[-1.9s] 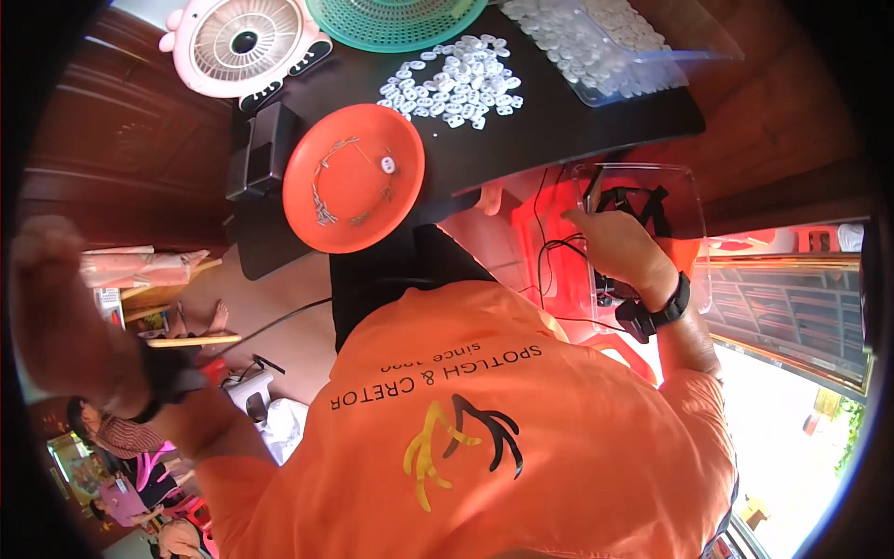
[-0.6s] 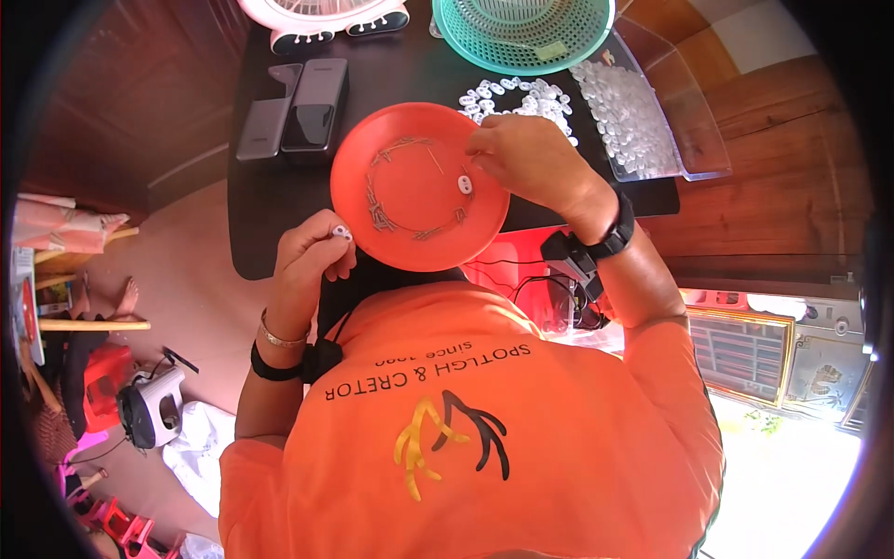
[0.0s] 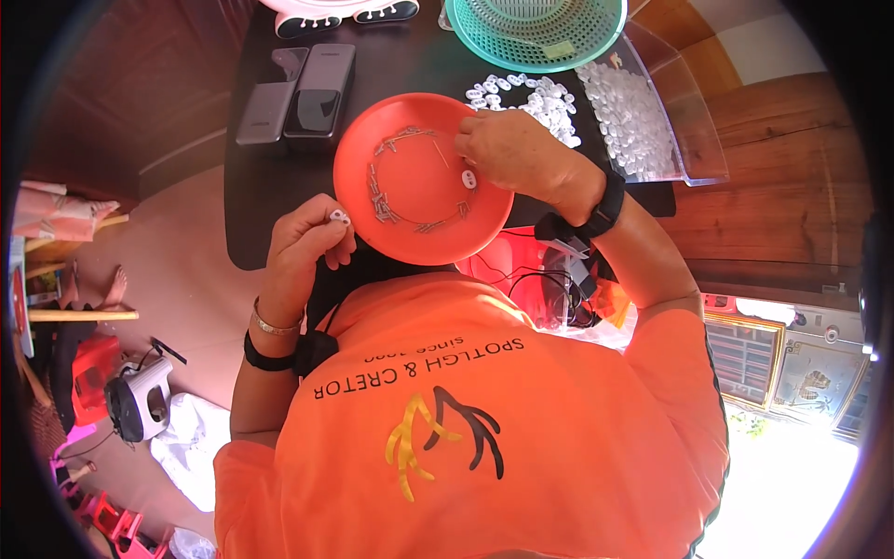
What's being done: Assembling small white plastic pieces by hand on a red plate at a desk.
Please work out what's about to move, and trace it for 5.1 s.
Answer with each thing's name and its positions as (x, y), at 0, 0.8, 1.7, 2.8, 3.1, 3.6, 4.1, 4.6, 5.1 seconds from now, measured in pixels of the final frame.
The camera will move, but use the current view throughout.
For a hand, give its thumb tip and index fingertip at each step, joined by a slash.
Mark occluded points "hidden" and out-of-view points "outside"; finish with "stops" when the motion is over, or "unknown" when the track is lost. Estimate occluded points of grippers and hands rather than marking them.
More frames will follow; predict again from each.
small white plastic piece: (339, 217) (399, 190) (410, 197) (411, 198) (412, 200) (410, 202) (382, 195) stops
thin metal pin: hidden hidden (419, 193) (420, 193) (413, 192) (402, 191) (390, 189) stops
left hand: (335, 220)/(343, 236) (395, 189)/(403, 212) (410, 199)/(412, 223) (411, 200)/(412, 224) (412, 202)/(410, 227) (412, 203)/(403, 230) (377, 196)/(385, 219) stops
right hand: (473, 160)/(474, 153) (456, 156)/(445, 153) (430, 183)/(424, 191) (429, 184)/(425, 193) (427, 189)/(421, 197) (430, 193)/(427, 200) (508, 122)/(512, 118) (490, 151)/(488, 140) (465, 178)/(465, 169)

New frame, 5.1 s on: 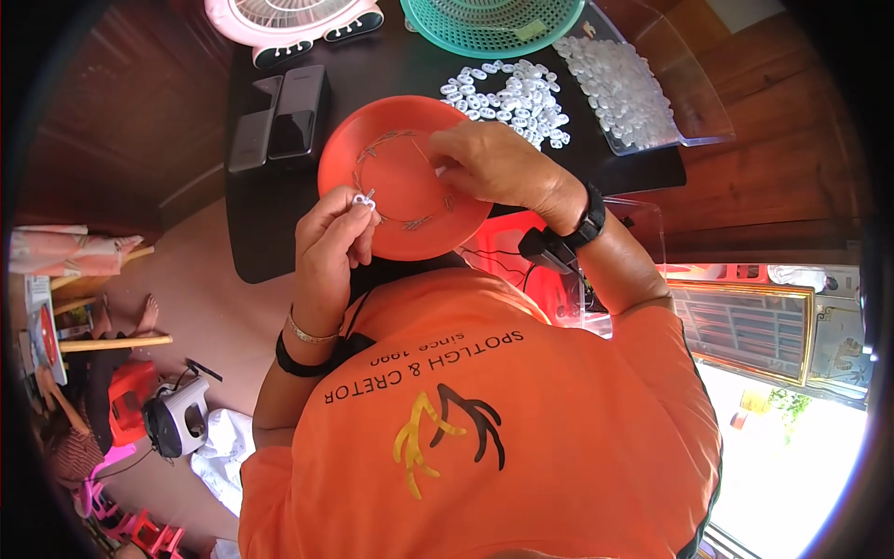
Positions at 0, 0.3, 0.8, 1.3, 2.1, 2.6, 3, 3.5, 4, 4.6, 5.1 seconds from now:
small white plastic piece: (363, 201) (367, 203) (360, 195) (373, 198) (375, 199) (381, 207) hidden hidden hidden hidden hidden
small white plastic piece: (440, 170) (390, 184) (384, 194) (398, 176) (384, 187) (388, 199) (389, 201) (547, 102) (675, 50) hidden hidden
left hand: (358, 203)/(369, 223) (361, 201)/(376, 220) (354, 199)/(375, 214) (371, 201)/(377, 222) (378, 200)/(383, 222) (368, 191)/(382, 221) (365, 192)/(388, 204) (363, 198)/(391, 207) (359, 197)/(389, 212) (368, 218)/(393, 234) (376, 221)/(400, 236)
right hand: (449, 173)/(447, 163) (406, 185)/(386, 170) (394, 197)/(389, 190) (412, 174)/(400, 165) (396, 194)/(389, 187) (394, 219)/(387, 196) (382, 219)/(385, 183) (391, 217)/(387, 199) (654, 53)/(679, 23) (508, 73)/(496, 65) (503, 72)/(506, 72)

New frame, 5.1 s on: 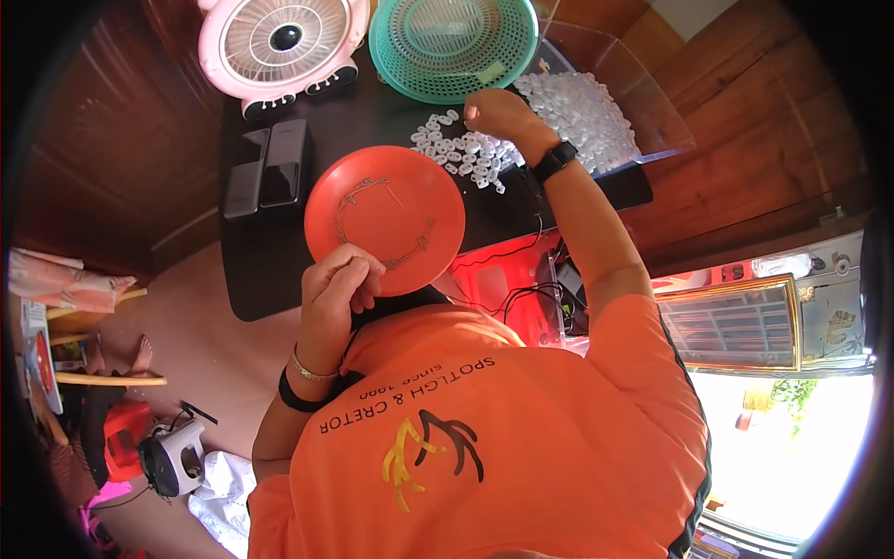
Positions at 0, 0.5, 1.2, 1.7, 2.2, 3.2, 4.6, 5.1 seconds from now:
small white plastic piece: hidden hidden (376, 246) (367, 256) (347, 258) (356, 255) (377, 257) (374, 257)
left hand: (358, 261)/(380, 274) (354, 261)/(375, 274) (358, 237)/(378, 254) (364, 259)/(373, 274) (342, 258)/(350, 270) (351, 255)/(360, 268) (374, 256)/(371, 279) (371, 257)/(368, 278)
right hand: (470, 116)/(473, 116) (463, 109)/(458, 105) (395, 253)/(390, 248) (390, 263)/(381, 256) (394, 175)/(397, 172) (407, 205)/(398, 195) (387, 248)/(391, 253) (384, 254)/(388, 255)

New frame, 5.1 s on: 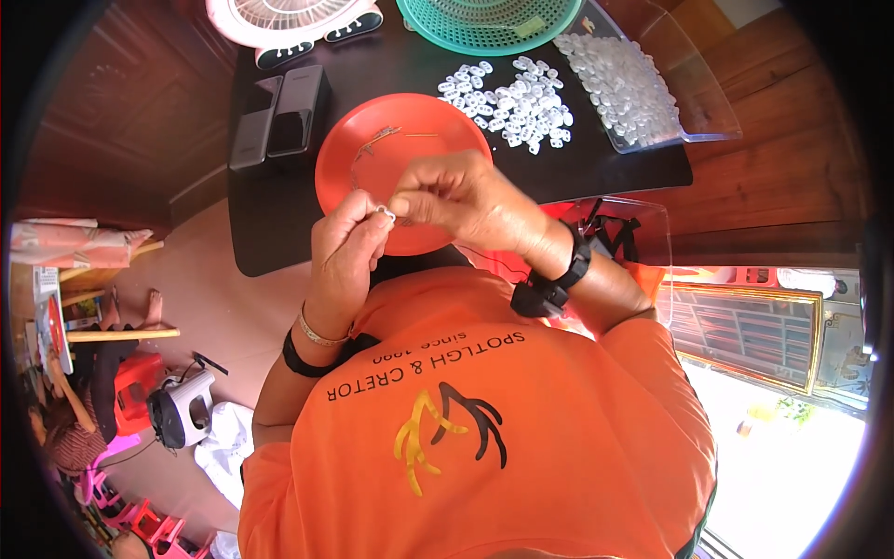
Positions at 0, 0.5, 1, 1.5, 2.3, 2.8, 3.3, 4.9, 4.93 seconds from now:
small white plastic piece: (386, 212) (373, 218) (359, 202) (377, 193) (378, 201) (380, 201) (382, 207) hidden hidden
small white plastic piece: hidden hidden (439, 81) (393, 173) (391, 181) (382, 192) (386, 200) (683, 56) (683, 56)
thin metal pin: hidden (381, 211) (364, 192) (384, 184) (383, 193) hidden hidden hidden hidden
left hand: (382, 213)/(378, 236) (370, 221)/(372, 239) (356, 201)/(363, 220) (371, 194)/(374, 217) (372, 199)/(371, 224) (374, 200)/(374, 225) (370, 193)/(385, 211) (354, 206)/(378, 218) (357, 206)/(379, 218)
right hand: (396, 210)/(402, 211) (442, 82)/(442, 79) (442, 81)/(439, 75) (405, 167)/(395, 157) (401, 179)/(392, 171) (393, 192)/(386, 187) (392, 217)/(387, 189) (656, 26)/outside (630, 28)/(644, 1)

